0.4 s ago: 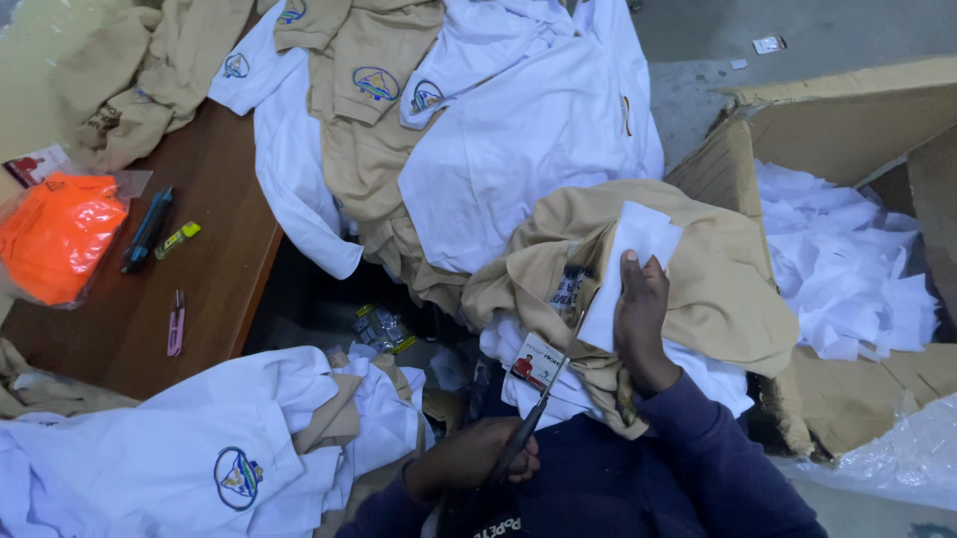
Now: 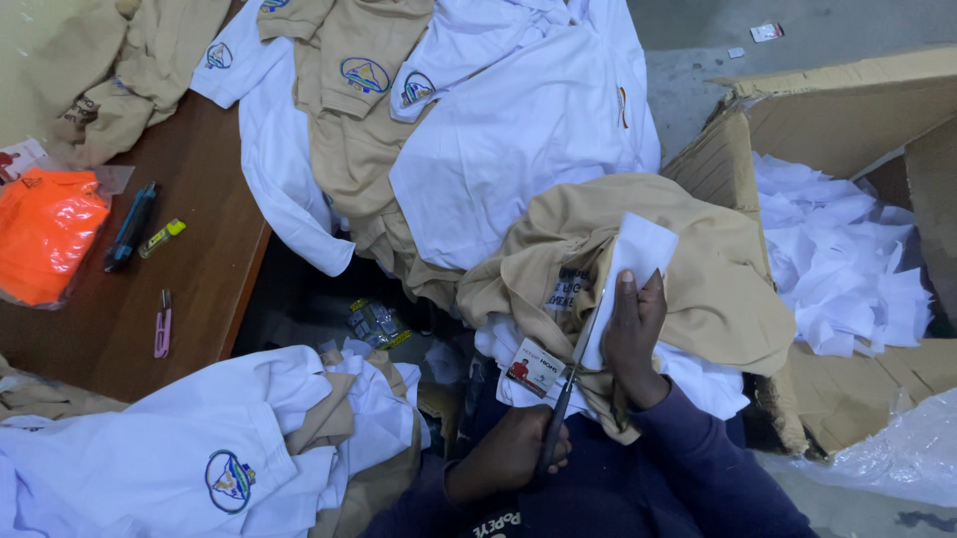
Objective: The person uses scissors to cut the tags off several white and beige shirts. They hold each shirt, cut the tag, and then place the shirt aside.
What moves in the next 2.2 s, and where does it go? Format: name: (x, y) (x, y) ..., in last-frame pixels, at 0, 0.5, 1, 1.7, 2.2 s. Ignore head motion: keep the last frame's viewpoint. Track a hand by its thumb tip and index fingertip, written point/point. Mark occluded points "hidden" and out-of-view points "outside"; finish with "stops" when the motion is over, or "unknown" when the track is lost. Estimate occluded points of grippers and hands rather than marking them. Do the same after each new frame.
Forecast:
black-handled scissors: (570, 380) (578, 362) (584, 324) (588, 182) (463, 200)
beige shirt with embroidered logo: (636, 281) (632, 273) (630, 273) (657, 287) (667, 281)
white backing strip: (631, 272) (626, 287) (624, 295) (830, 280) hidden
left hand: (565, 446)/(563, 445) (576, 423)/(576, 424) (590, 389)/(587, 372) (600, 248)/(579, 214) (544, 219)/(526, 211)
right hand: (627, 274)/(621, 263) (616, 302)/(611, 311) (612, 322)/(609, 324) (837, 271)/(821, 291) (653, 350)/(645, 332)

